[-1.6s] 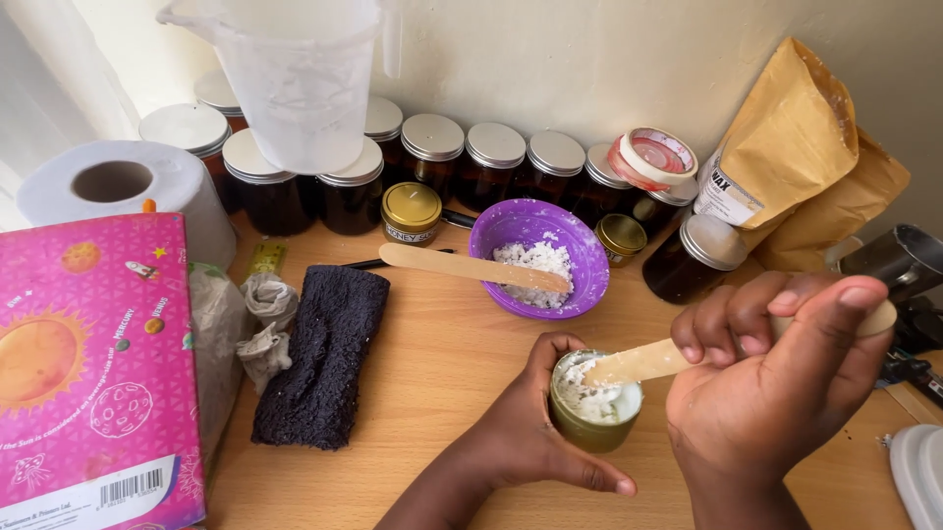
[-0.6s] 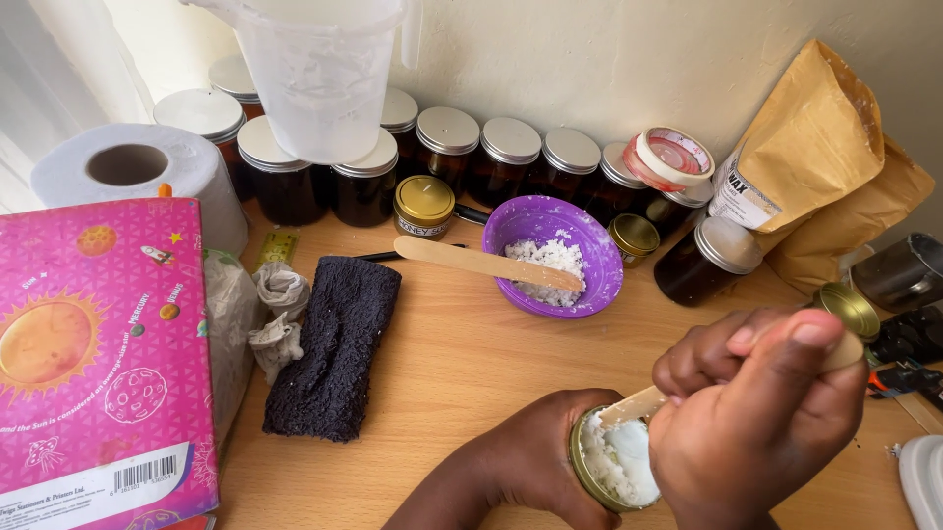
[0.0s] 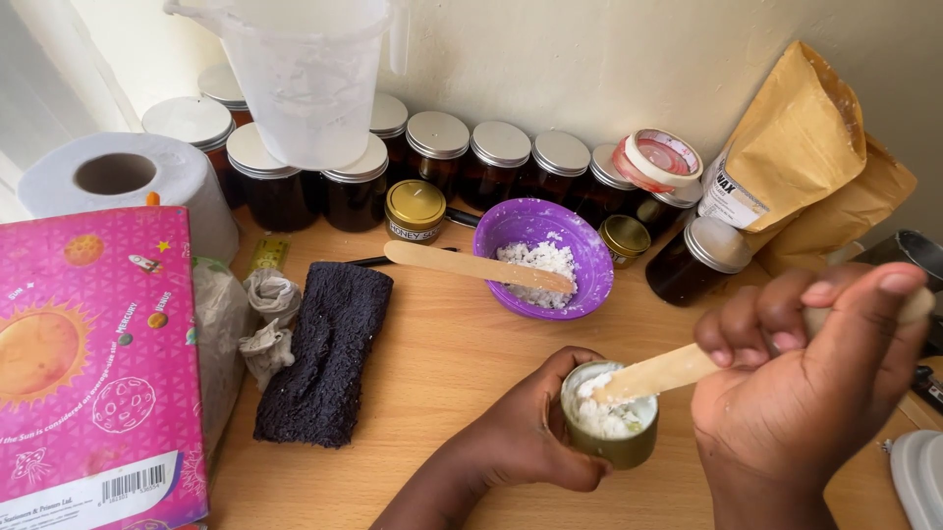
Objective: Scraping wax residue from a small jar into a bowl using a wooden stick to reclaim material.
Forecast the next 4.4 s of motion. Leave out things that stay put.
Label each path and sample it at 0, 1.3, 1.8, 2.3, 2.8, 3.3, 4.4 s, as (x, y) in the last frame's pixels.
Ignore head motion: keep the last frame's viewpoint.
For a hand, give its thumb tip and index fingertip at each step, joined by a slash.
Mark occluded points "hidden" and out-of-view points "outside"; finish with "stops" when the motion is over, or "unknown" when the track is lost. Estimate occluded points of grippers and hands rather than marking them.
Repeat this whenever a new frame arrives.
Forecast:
small green-gold tin with wax residue: (610, 414) (621, 484) (588, 390) (569, 366) (604, 426) (603, 424) (593, 403)
pale wooden stick: (754, 346) (692, 363) (728, 344) (736, 337) (698, 355) (702, 359) (699, 421)
left hand: (603, 468)/(612, 376) outside/(645, 487) (603, 445)/(565, 357) (605, 407)/(548, 340) (607, 485)/(614, 410) (604, 474)/(615, 393) (608, 429)/(602, 363)
right hand: (915, 281)/(825, 306) (790, 271)/(739, 304) (886, 284)/(804, 313) (855, 291)/(787, 326) (828, 301)/(753, 364) (768, 308)/(756, 361) (702, 452)/(723, 467)

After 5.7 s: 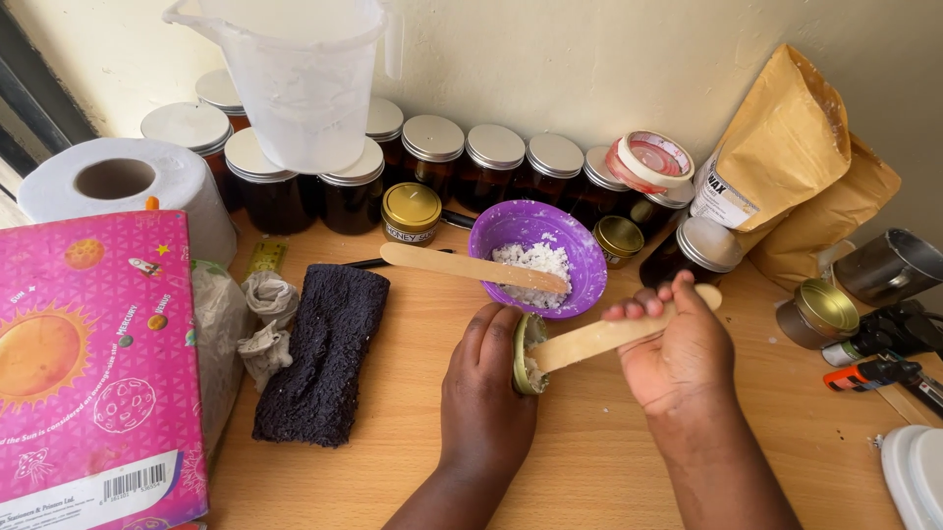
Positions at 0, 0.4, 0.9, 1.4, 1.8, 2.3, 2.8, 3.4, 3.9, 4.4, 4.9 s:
small green-gold tin with wax residue: (529, 355) (503, 342) (469, 326) (470, 325) (482, 326) (507, 353) stops
pale wooden stick: (626, 327) (633, 305) (575, 334) (596, 322) (628, 305) (652, 278) (621, 287) (612, 294) (623, 308) (660, 320) (623, 272)
darker wooden stick: (474, 269) (474, 269) (474, 269) (474, 269) (474, 269) (474, 269) (495, 286) (501, 291) (490, 284) (466, 270) (476, 281)
left hand: (521, 372)/(518, 308) (517, 344)/(490, 301) (487, 327)/(443, 291) (496, 330)/(451, 291) (535, 336)/(464, 304) (556, 335)/(462, 286) (466, 276)/(433, 260) (476, 286)/(494, 279) (464, 281)/(485, 269) (437, 277)/(451, 259) (448, 279)/(463, 267)
right hand: (675, 274)/(673, 286) (649, 265)/(603, 297) (599, 308)/(561, 321) (622, 296)/(586, 309) (660, 281)/(625, 292) (701, 271)/(656, 259) (646, 294)/(615, 273) (620, 298)/(600, 283) (627, 307)/(605, 300) (672, 308)/(635, 317) (635, 277)/(618, 250)

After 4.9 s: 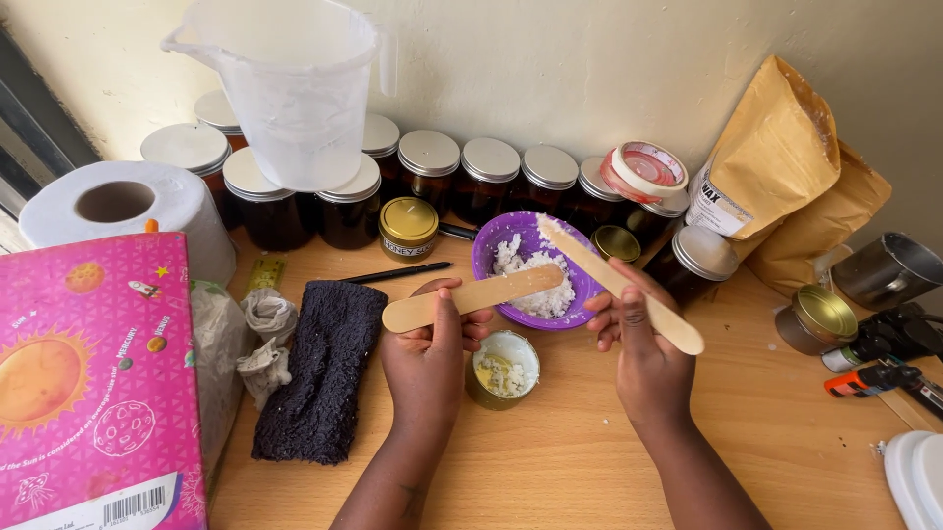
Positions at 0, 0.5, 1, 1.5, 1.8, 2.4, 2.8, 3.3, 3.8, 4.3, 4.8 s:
pale wooden stick: (619, 284) (612, 314) (641, 315) (665, 312) (605, 284) (621, 323) (697, 293) (625, 289) (651, 291) (648, 273) (588, 316)
darker wooden stick: (473, 296) (472, 296) (464, 295) (456, 286) (479, 297) (477, 297) (476, 292) (498, 305) (473, 294) (469, 287) (460, 282)
left hand: (445, 294)/(460, 281) (443, 294)/(465, 279) (434, 296)/(454, 279) (422, 291)/(441, 274) (447, 293)/(464, 282) (443, 296)/(461, 282) (449, 293)/(465, 282) (474, 298)/(489, 290) (447, 294)/(461, 278) (438, 291)/(468, 286) (426, 301)/(436, 295)
right hand: (631, 289)/(614, 262) (617, 317)/(593, 312) (651, 312)/(626, 316) (683, 307)/(667, 295) (607, 297)/(611, 265) (607, 320)/(594, 313) (723, 276)/(715, 285) (684, 281)/(645, 270) (693, 295)/(689, 292) (712, 287)/(666, 272) (621, 330)/(591, 330)

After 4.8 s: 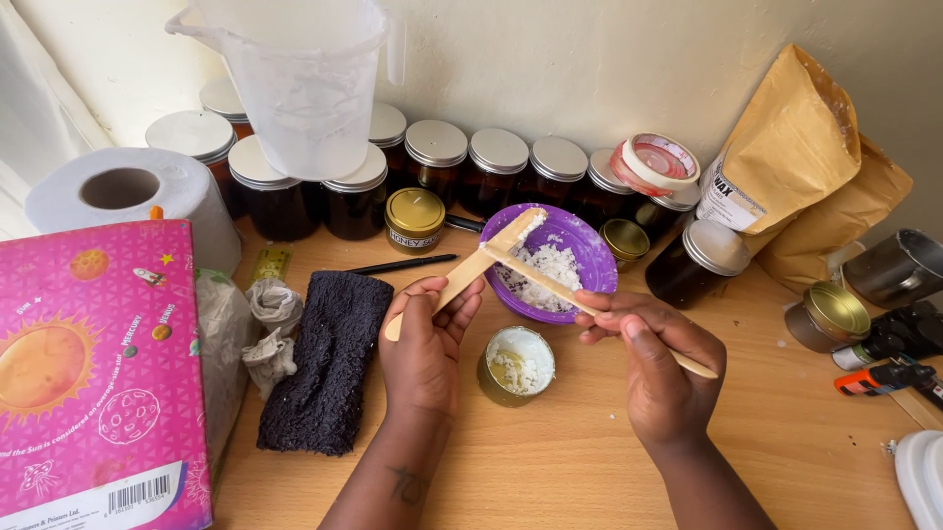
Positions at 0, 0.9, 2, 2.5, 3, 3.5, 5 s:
small green-gold tin with wax residue: (516, 365) (516, 365) (516, 365) (516, 365) (516, 365) (516, 365) (569, 406)
pale wooden stick: (597, 309) (652, 279) (695, 286) (685, 280) (705, 275) (693, 282) (676, 370)
darker wooden stick: (466, 274) (472, 286) (489, 281) (492, 277) (492, 279) (485, 267) (484, 269)
left hand: (431, 293)/(442, 286) (440, 302)/(447, 303) (457, 297)/(457, 282) (481, 290)/(451, 267) (503, 301)/(465, 275) (479, 291)/(456, 269) (583, 469)/(579, 372)
right hand: (631, 324)/(599, 323) (705, 284)/(673, 277) (725, 300)/(747, 299) (713, 292)/(737, 282) (789, 274)/(767, 270) (779, 275)/(758, 271) (793, 352)/(708, 375)

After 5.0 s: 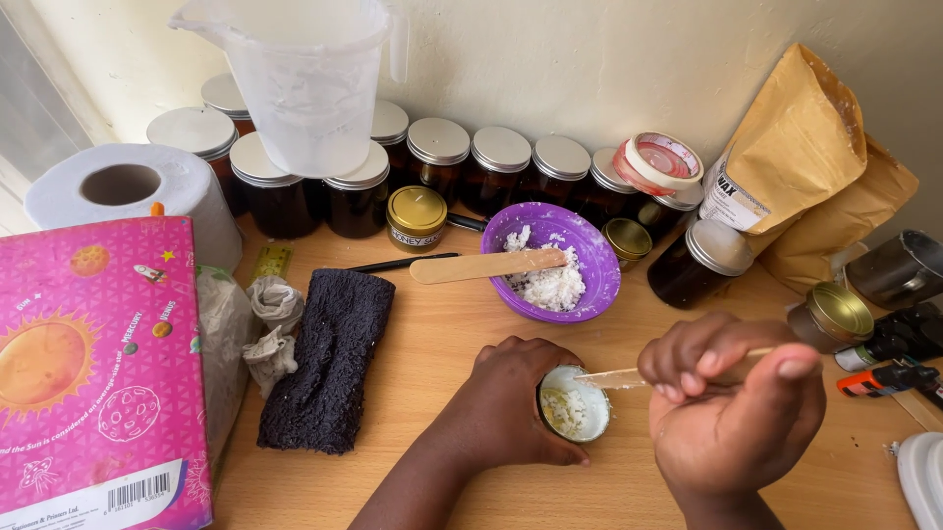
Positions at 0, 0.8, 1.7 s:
pale wooden stick: (681, 368) (630, 411) (628, 398)
right hand: (801, 350)/(713, 373) (698, 473)/(647, 445) (694, 416)/(648, 407)

